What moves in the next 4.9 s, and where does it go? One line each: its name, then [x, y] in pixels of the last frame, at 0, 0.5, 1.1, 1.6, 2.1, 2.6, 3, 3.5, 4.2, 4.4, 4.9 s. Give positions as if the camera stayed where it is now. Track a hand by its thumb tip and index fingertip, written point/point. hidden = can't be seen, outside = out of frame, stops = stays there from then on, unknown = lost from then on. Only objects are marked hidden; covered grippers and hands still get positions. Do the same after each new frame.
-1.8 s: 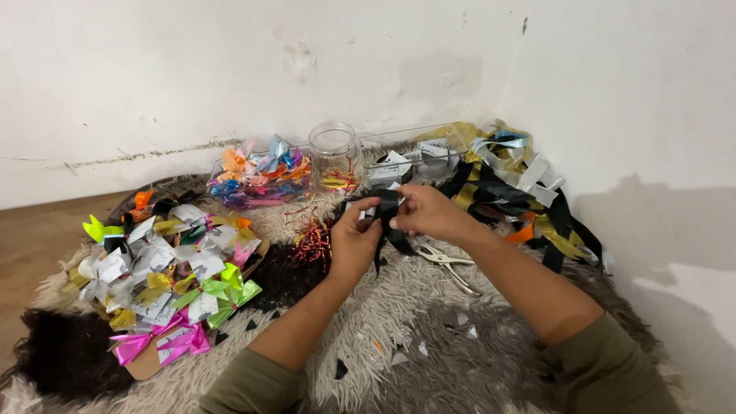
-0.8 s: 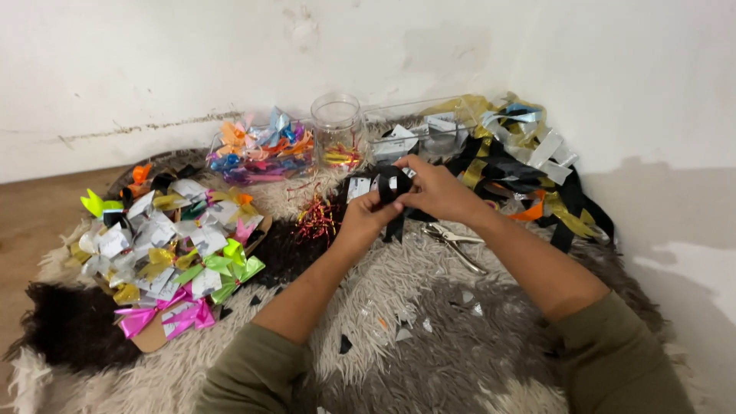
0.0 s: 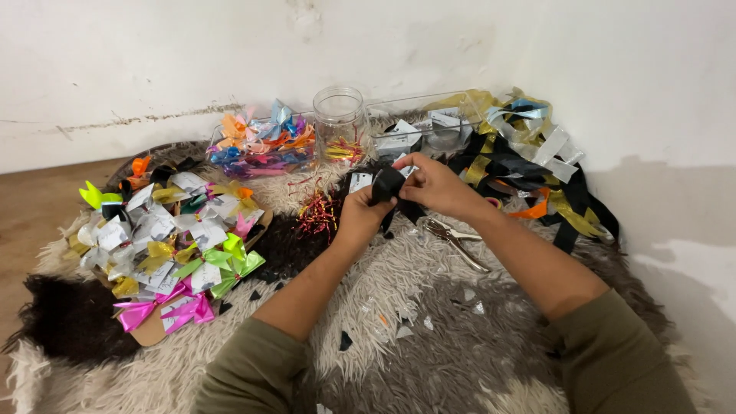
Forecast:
black ribbon: [388, 186] [387, 191] [397, 198] [400, 200] [395, 194] [389, 197] [387, 200] [384, 195] [387, 199] [389, 202] [404, 215]
left hand: [393, 198]/[396, 199] [397, 203]/[395, 206] [400, 212]/[401, 210] [395, 206]/[402, 201] [394, 204]/[399, 200] [392, 203]/[393, 203] [391, 201]/[388, 204] [390, 198]/[388, 195] [395, 199]/[391, 194] [399, 205]/[394, 194] [403, 206]/[402, 201]
right hand: [403, 195]/[395, 169] [403, 198]/[395, 171] [406, 195]/[404, 189] [407, 183]/[414, 188] [405, 199]/[404, 186] [400, 192]/[404, 188] [402, 200]/[399, 191] [405, 198]/[403, 190] [401, 200]/[402, 196] [403, 200]/[405, 203] [411, 203]/[412, 206]

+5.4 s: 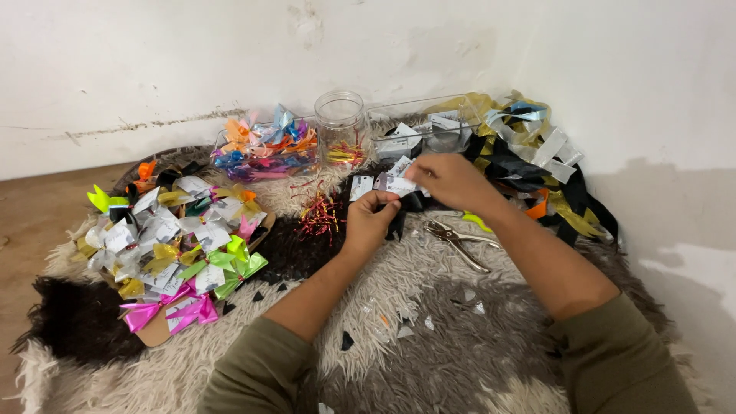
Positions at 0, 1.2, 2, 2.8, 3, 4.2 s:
black ribbon: [403, 208] [420, 214] [379, 185] [384, 176] [383, 177] [365, 172]
left hand: [398, 206]/[396, 200] [412, 214]/[414, 211] [374, 183]/[371, 179] [369, 179]/[366, 167] [369, 179]/[367, 169] [349, 175]/[351, 168]
right hand: [412, 178]/[412, 180] [320, 225]/[338, 234] [394, 150]/[394, 144] [375, 173]/[376, 176] [376, 177]/[377, 178] [366, 185]/[364, 179]

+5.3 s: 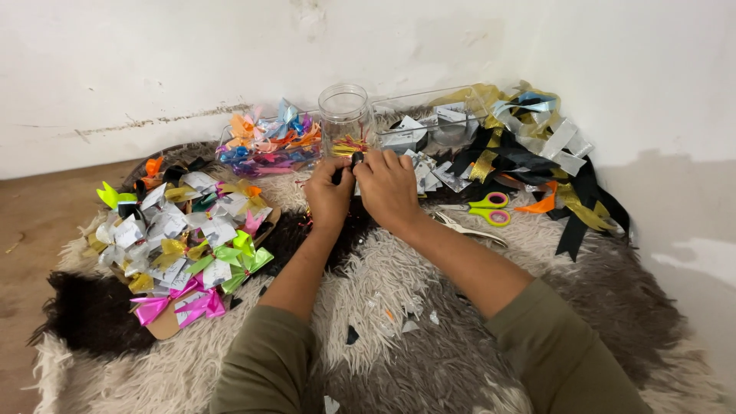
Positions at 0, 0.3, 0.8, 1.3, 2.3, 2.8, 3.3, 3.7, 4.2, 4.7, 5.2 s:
black ribbon: [354, 164] [343, 174] [352, 172] [365, 168] [365, 176] [366, 172] [367, 171] [368, 169] [370, 169] [369, 169] [384, 181]
left hand: [348, 171]/[351, 163] [351, 172]/[353, 167] [349, 173]/[350, 166] [362, 177]/[364, 171] [362, 174]/[362, 168] [362, 173]/[364, 167] [362, 173]/[363, 167] [363, 173]/[362, 168] [368, 175]/[366, 171] [367, 175]/[365, 171] [375, 178]/[380, 174]
right hand: [356, 164]/[364, 175] [350, 172]/[356, 168] [364, 176]/[369, 174] [370, 174]/[369, 157] [365, 181]/[373, 181] [369, 175]/[369, 175] [367, 175]/[368, 178] [368, 172]/[371, 175] [371, 168]/[372, 171] [370, 171]/[371, 169] [378, 169]/[380, 166]

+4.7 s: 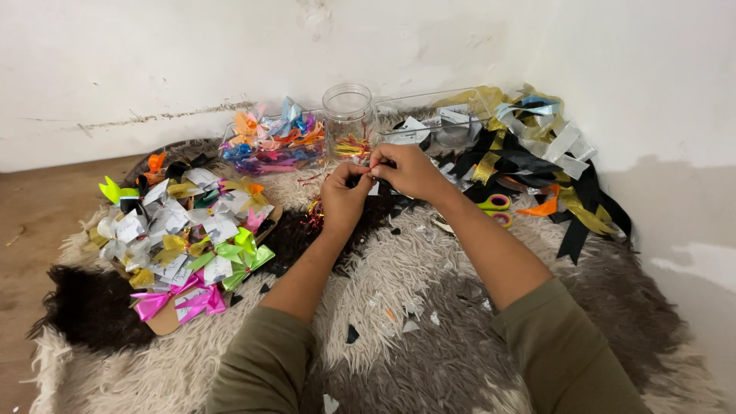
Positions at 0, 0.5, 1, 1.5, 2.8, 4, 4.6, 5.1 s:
black ribbon: [373, 170] [388, 183] [392, 180] [387, 179] [380, 186] [376, 172] stops
left hand: [370, 177]/[368, 172] [379, 179]/[383, 176] [379, 180]/[387, 182] [379, 182]/[379, 176] [379, 189]/[379, 177] [375, 177]/[371, 175] [369, 174]/[368, 175] [370, 173]/[369, 173]

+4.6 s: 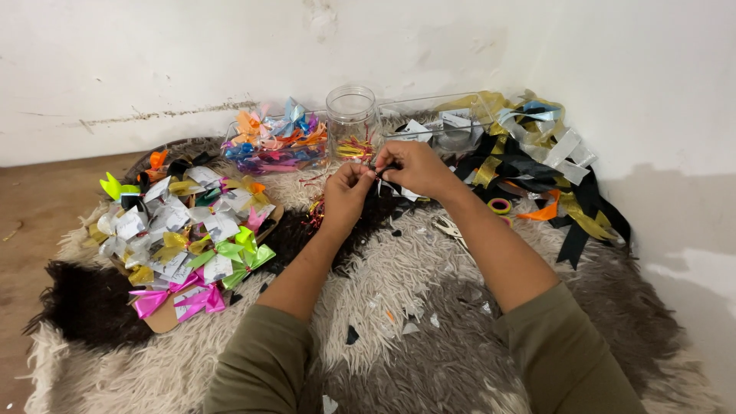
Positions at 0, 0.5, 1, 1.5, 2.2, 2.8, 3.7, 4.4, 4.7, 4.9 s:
black ribbon: [379, 173] [382, 172] [380, 172] [379, 173] [375, 167] [374, 164] [362, 172] stops
left hand: [371, 175]/[370, 175] [373, 173]/[372, 174] [372, 173]/[368, 174] [372, 173]/[369, 175] [387, 178]/[373, 165] [382, 179]/[381, 180] [362, 169]/[367, 172] [374, 170]/[365, 163] [372, 172]/[365, 166] [376, 176]/[371, 170]
right hand: [383, 178]/[380, 168] [382, 164]/[380, 161] [385, 170]/[381, 171] [380, 178]/[380, 178] [384, 156]/[379, 155] [381, 160]/[377, 155] [368, 164]/[367, 159] [374, 170]/[373, 163] [377, 165]/[370, 160] [376, 163]/[368, 145]

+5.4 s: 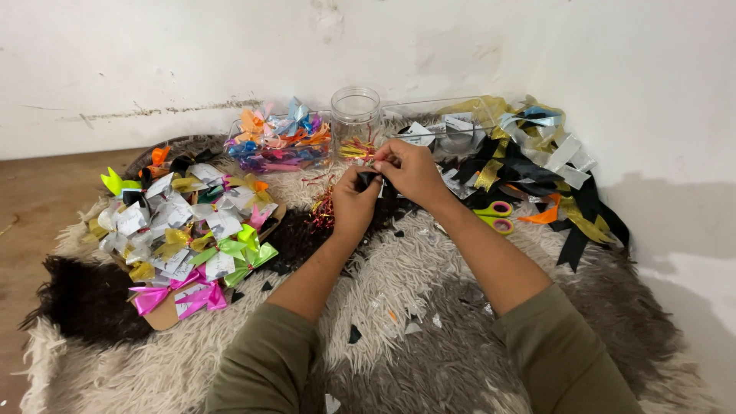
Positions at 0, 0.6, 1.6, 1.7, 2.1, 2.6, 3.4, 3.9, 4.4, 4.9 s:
black ribbon: [367, 177] [365, 176] [364, 178] [364, 177] [369, 175] [371, 182] [391, 170] [390, 160] stops
red twist tie: [373, 164] [370, 166] [373, 167] hidden hidden hidden hidden [405, 157] [402, 163] [400, 166]
left hand: [379, 179]/[377, 176] [375, 176]/[371, 173] [375, 176]/[370, 175] [375, 177]/[371, 173] [374, 179]/[358, 161] [384, 188]/[380, 183] [400, 195]/[392, 193] [401, 186]/[392, 186] [391, 177]/[396, 168] [392, 178]/[397, 167]
right hand: [378, 168]/[376, 160] [375, 169]/[371, 164] [378, 174]/[379, 169] [378, 176]/[376, 172] [381, 176]/[377, 176] [386, 178]/[383, 177] [411, 162]/[410, 159] [410, 155]/[407, 153] [409, 157]/[405, 154] [400, 158]/[397, 155]

